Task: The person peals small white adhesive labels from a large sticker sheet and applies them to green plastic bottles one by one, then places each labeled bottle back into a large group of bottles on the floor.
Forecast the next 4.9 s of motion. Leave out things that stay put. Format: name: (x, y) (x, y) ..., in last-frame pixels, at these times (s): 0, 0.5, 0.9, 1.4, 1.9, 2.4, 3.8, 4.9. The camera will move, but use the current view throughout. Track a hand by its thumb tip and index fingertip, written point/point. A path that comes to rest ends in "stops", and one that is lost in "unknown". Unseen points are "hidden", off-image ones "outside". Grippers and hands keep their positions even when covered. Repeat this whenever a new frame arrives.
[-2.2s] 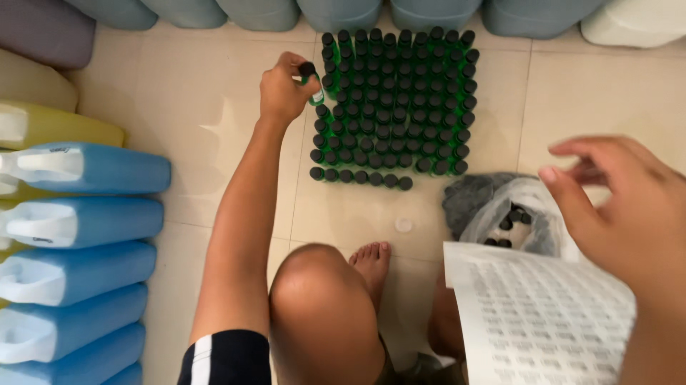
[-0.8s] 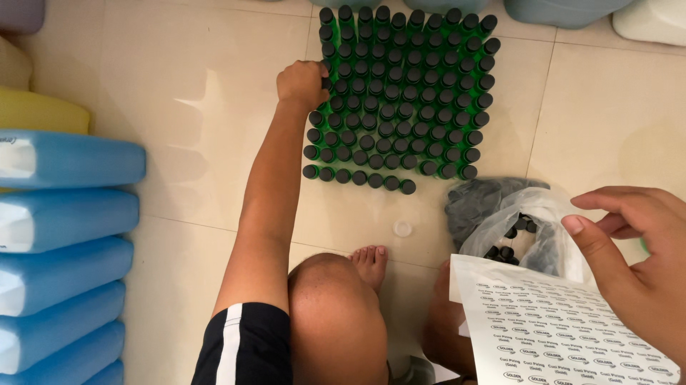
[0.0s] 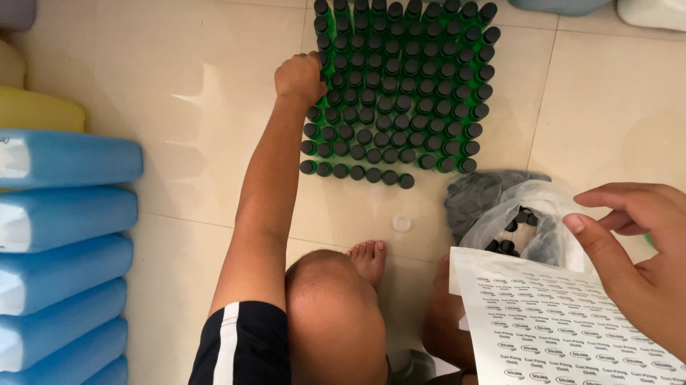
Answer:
small green bottle with black cap: hidden hidden hidden (341, 67) (492, 122) (444, 293) (512, 195) (553, 152)
large white sticker sheet: (557, 326) (557, 326) (557, 326) (557, 326) (557, 326) (567, 349) (675, 236) (571, 254)
left hand: (321, 85)/(314, 70) (325, 79)/(316, 67) (338, 85)/(327, 68) (338, 54)/(304, 54) (535, 81)/(514, 99) (523, 296)/(468, 290) (640, 201)/(605, 147) (624, 188)/(609, 138)
right hand: (574, 221)/(578, 200) (580, 223)/(582, 203) (579, 222)/(582, 205) (591, 221)/(593, 209) (626, 295)/(632, 283) (652, 307)/(648, 284) outside (665, 153)/(663, 141)

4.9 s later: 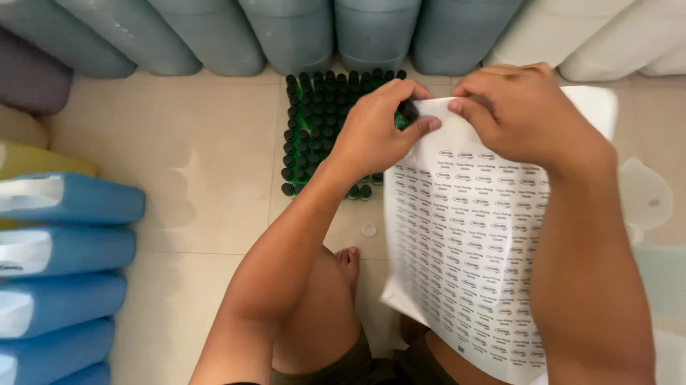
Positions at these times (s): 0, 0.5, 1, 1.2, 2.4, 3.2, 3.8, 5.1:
small green bottle with black cap: (406, 113) (433, 52) (418, 213) (413, 268) hidden (402, 226) (410, 219) hidden
large white sticker sheet: (488, 225) (576, 180) (541, 32) (504, 163) (495, 227) (499, 248) (467, 227) (479, 223)
left hand: (438, 122)/(430, 104) (479, 41)/(462, 30) unknown

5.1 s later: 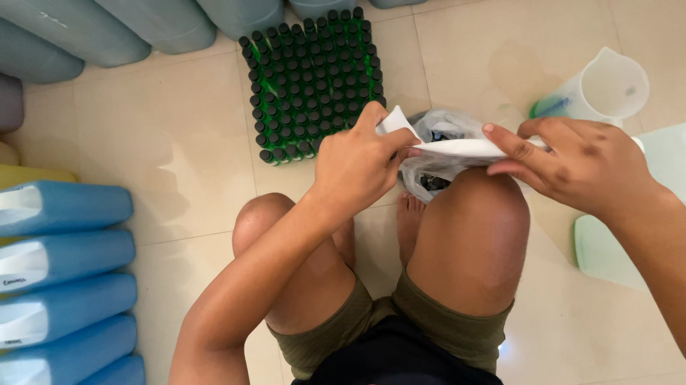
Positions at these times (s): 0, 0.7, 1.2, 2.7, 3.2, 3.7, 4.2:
small green bottle with black cap: hidden hidden hidden (378, 98) (450, 1) (406, 66) (391, 65)
large white sticker sheet: (461, 148) (462, 149) (451, 153) (515, 126) (576, 116) (538, 215) (487, 174)
left hand: (411, 145)/(411, 144) (414, 149)/(430, 146) (407, 148)/(413, 160) (380, 97)/(441, 85) outside/(451, 18) (445, 68)/(443, 77) (417, 69)/(416, 76)
right hand: (492, 171)/(490, 129) (477, 157)/(482, 131) (461, 141)/(452, 149) unknown

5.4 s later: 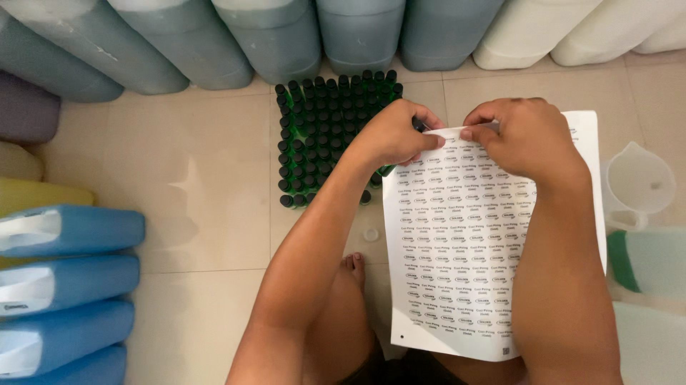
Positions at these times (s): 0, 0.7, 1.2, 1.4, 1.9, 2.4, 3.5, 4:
small green bottle with black cap: (418, 126) (410, 131) (413, 134) (414, 136) (410, 148) (405, 150) (385, 174) (395, 137)
large white sticker sheet: (488, 235) (481, 239) (481, 239) (482, 237) (498, 248) (498, 239) (492, 249) (499, 283)
small white adhesive label: hidden (449, 149) (451, 151) (453, 153) (456, 157) (454, 152) (439, 145) (455, 111)
left hand: (443, 142)/(443, 138) (440, 144)/(439, 151) (442, 150)/(441, 153) (444, 151)/(441, 154) (443, 147)/(445, 154) (444, 143)/(442, 153) (433, 139)/(439, 152) (400, 90)/(414, 106)
right hand: (467, 127)/(468, 132) (451, 137)/(449, 151) (452, 139)/(449, 153) (454, 142)/(451, 152) (458, 142)/(452, 154) (456, 141)/(453, 150) (454, 144)/(448, 146) (472, 112)/(472, 109)

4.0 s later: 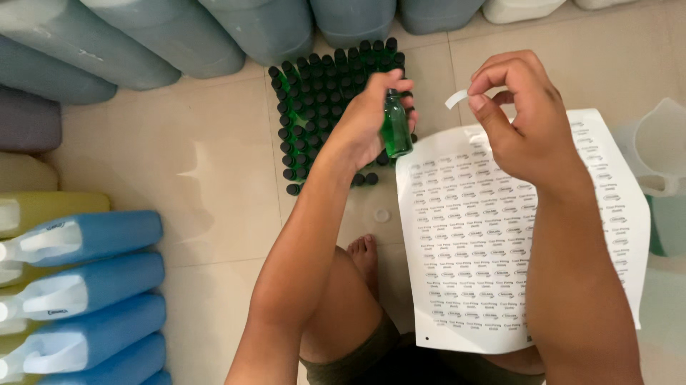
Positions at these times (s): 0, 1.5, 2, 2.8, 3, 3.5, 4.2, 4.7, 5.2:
small green bottle with black cap: (396, 125) (400, 72) (418, 82) (420, 80) (419, 79) (409, 77) (421, 80) stops
small white adhesive label: (457, 98) (442, 78) (435, 95) (431, 93) (433, 91) (427, 98) (427, 102) stops
left hand: (396, 75)/(414, 88) (400, 87)/(394, 55) (413, 98)/(411, 65) (414, 94)/(415, 67) (415, 94)/(414, 65) (408, 94)/(403, 61) (415, 102)/(416, 63) (425, 98)/(421, 64) (422, 92)/(422, 66)
right hand: (475, 98)/(475, 95) (453, 81)/(458, 79) (438, 86)/(445, 92) (442, 88)/(444, 78) (442, 87)/(446, 84) (440, 91)/(444, 94) (441, 95)/(443, 98) stops

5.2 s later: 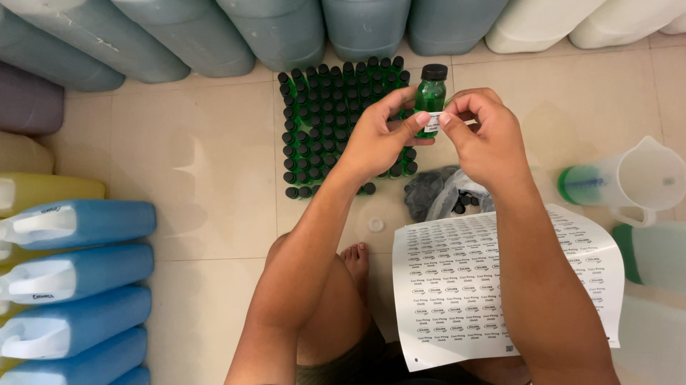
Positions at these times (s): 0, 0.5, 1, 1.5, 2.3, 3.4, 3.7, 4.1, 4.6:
small green bottle with black cap: (430, 101) (426, 98) (433, 102) (433, 102) (433, 104) (433, 102) (432, 101) (422, 103) (411, 113)
small white adhesive label: (433, 122) (435, 119) (434, 121) (435, 121) (436, 123) (434, 120) (431, 120) (424, 120) (414, 129)
left hand: (428, 111)/(429, 87) (422, 113)/(422, 85) (425, 117)/(429, 88) (425, 117)/(430, 87) (432, 114)/(433, 88) (435, 130)/(436, 86) (435, 129)/(435, 83) (416, 106)/(423, 79) (414, 100)/(420, 86)
right hand: (446, 117)/(447, 120) (448, 114)/(451, 119) (448, 116)/(449, 119) (449, 116)/(450, 119) (449, 117)/(448, 121) (443, 124)/(462, 108) (441, 113)/(446, 95) (432, 122)/(437, 91) (419, 135)/(419, 104)

